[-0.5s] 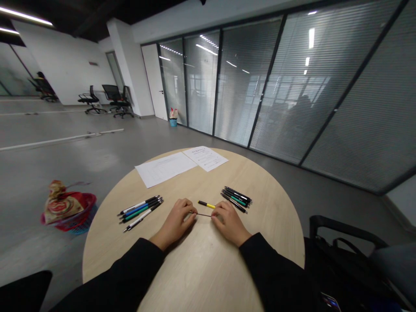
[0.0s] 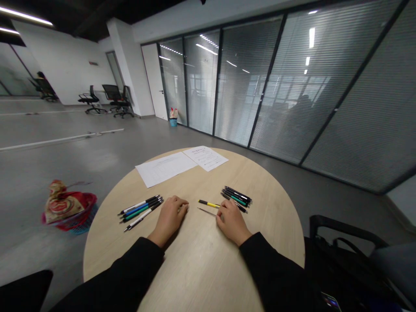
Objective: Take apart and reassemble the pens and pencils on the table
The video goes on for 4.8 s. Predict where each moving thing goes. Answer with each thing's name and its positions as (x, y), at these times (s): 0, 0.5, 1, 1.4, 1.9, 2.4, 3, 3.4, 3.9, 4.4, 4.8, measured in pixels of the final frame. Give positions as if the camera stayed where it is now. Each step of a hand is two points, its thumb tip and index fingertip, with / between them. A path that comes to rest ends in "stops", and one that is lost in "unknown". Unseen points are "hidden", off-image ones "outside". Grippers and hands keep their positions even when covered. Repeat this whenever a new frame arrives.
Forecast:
yellow and black pen: (209, 205) (209, 205) (211, 205) (214, 206) (216, 198) (213, 200) (212, 206) (213, 200) (209, 206) stops
thin ink refill: (207, 211) (207, 212) (207, 212) (208, 216) (201, 205) (190, 197) (191, 206) (190, 199) (192, 200) hidden hidden
left hand: (187, 205)/(189, 206) (183, 202)/(186, 202) (184, 202)/(185, 205) (200, 216)/(203, 215) (190, 210)/(193, 212) (177, 205)/(182, 205) (183, 206)/(187, 207) (182, 198)/(183, 199) (192, 205)/(189, 197) (191, 203)/(190, 208) (192, 203)/(190, 209)
right hand: (219, 215)/(218, 218) (219, 214)/(218, 217) (225, 206)/(222, 206) (225, 210)/(223, 210) (227, 207)/(225, 207) (224, 207)/(223, 207) (226, 206)/(223, 206) (226, 203)/(225, 201) (218, 213)/(213, 211) stops

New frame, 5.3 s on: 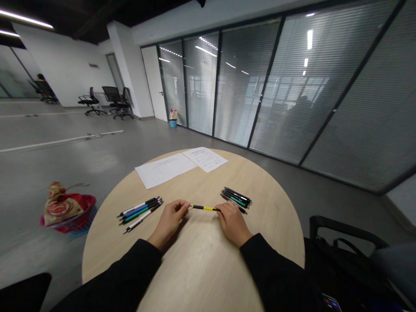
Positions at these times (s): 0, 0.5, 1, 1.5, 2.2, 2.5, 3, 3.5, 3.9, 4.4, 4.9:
yellow and black pen: (207, 209) (207, 208) (206, 209) (209, 206) (210, 205) (208, 208) (208, 207) (208, 207) (208, 207) (208, 207) (215, 201)
left hand: (192, 204)/(189, 211) (191, 203)/(189, 211) (191, 203)/(190, 210) (190, 210)/(191, 213) (181, 198)/(182, 194) (188, 198)/(185, 198) (189, 199)/(187, 200) (190, 199)/(187, 201) (191, 201)/(189, 202) (193, 207)/(194, 201) (189, 212)/(191, 216)
right hand: (219, 212)/(213, 211) (218, 212)/(213, 211) (217, 213)/(212, 212) (220, 211)/(215, 210) (220, 210)/(216, 209) (219, 212)/(214, 211) (218, 212)/(213, 210) (219, 212)/(214, 210) (218, 212)/(213, 210) (219, 212)/(214, 210) (224, 207)/(219, 205)

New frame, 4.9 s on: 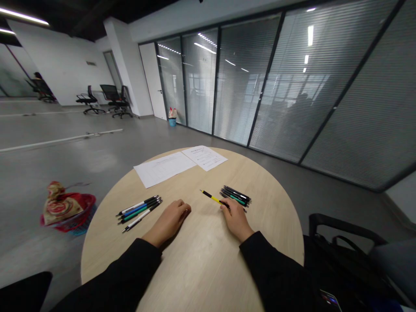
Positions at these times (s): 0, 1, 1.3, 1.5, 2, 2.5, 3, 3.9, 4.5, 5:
yellow and black pen: (214, 199) (207, 207) (206, 208) (206, 209) (207, 209) (206, 208) (206, 208) (205, 208) (194, 215) (194, 215)
left hand: (188, 211)/(190, 214) (190, 202)/(187, 213) (191, 203)/(188, 215) (192, 203)/(188, 215) (194, 209)/(193, 208) (193, 207)/(191, 202) (192, 207)/(191, 206) (193, 206)/(190, 207) (189, 200)/(187, 205) (196, 207)/(198, 206)
right hand: (223, 206)/(219, 203) (218, 211)/(213, 209) (217, 211)/(212, 210) (216, 212)/(211, 211) (217, 211)/(212, 210) (217, 212)/(212, 210) (217, 212)/(212, 210) (215, 213)/(210, 212) (201, 235)/(193, 230) (195, 240)/(195, 239)

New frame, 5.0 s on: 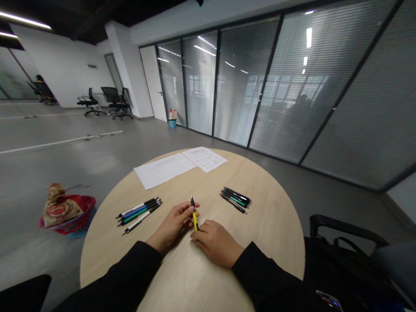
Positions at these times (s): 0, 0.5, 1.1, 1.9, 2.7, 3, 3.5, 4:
yellow and black pen: (194, 217) (194, 216) (196, 214) (230, 204) (236, 207) stops
white and black pen: (136, 224) (136, 224) (136, 224) (136, 224) (169, 207) (179, 202) (198, 212) (204, 207)
left hand: (196, 209)/(198, 208) (196, 207)/(197, 208) (195, 208)/(197, 207) (162, 206)/(165, 203) (162, 208)/(168, 203) (182, 205)/(183, 195) (186, 202)/(183, 201) (191, 211)/(190, 211)
right hand: (195, 242)/(195, 241) (196, 240)/(196, 241) (202, 229)/(197, 215) (238, 208)/(236, 206) (219, 215)/(217, 216) (207, 224)/(204, 219) (200, 217)/(197, 213) (215, 208)/(212, 205)

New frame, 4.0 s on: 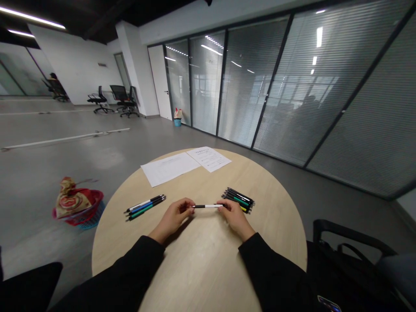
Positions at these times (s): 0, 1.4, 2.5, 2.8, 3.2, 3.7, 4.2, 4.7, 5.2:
white and black pen: (209, 206) (208, 207) (206, 209) (209, 207) (210, 205) (210, 206) (209, 206) (220, 196) (213, 208)
thin ink refill: hidden hidden hidden hidden hidden hidden hidden (190, 194) (197, 200)
left hand: (196, 209)/(194, 209) (195, 206)/(192, 213) (192, 201)/(184, 215) (192, 202)/(188, 203) (189, 206)/(186, 211) (193, 211)/(186, 217) (193, 206)/(192, 210) (180, 196)/(181, 200) (187, 202)/(187, 207)
right hand: (219, 208)/(216, 204) (218, 211)/(215, 208) (216, 214)/(216, 213) (218, 212)/(218, 210) (218, 210)/(219, 208) (219, 210)/(219, 208) (218, 211)/(218, 208) (227, 201)/(228, 200) (225, 213)/(221, 211)

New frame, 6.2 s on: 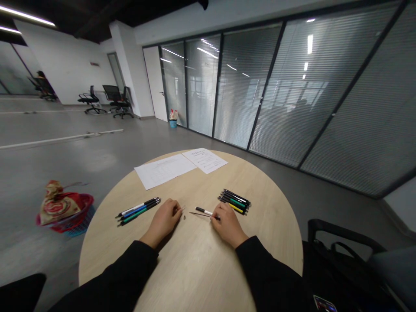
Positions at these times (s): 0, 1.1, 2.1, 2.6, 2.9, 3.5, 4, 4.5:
white and black pen: (206, 212) (208, 213) (212, 202) (212, 203) (210, 208) (208, 208) stops
thin ink refill: (201, 215) (202, 220) (188, 200) (190, 201) (190, 206) hidden hidden hidden
left hand: (181, 210)/(179, 213) (194, 219)/(197, 216) (181, 205)/(183, 207) (181, 207)/(184, 207) (181, 208)/(185, 208) (185, 207)/(187, 204) (188, 207)/(189, 212) (189, 207)/(188, 212)
right hand: (213, 217)/(213, 220) (218, 215)/(217, 217) (220, 206)/(219, 207) (220, 208)/(219, 208) (220, 209)/(218, 209) (216, 212)/(212, 212) stops

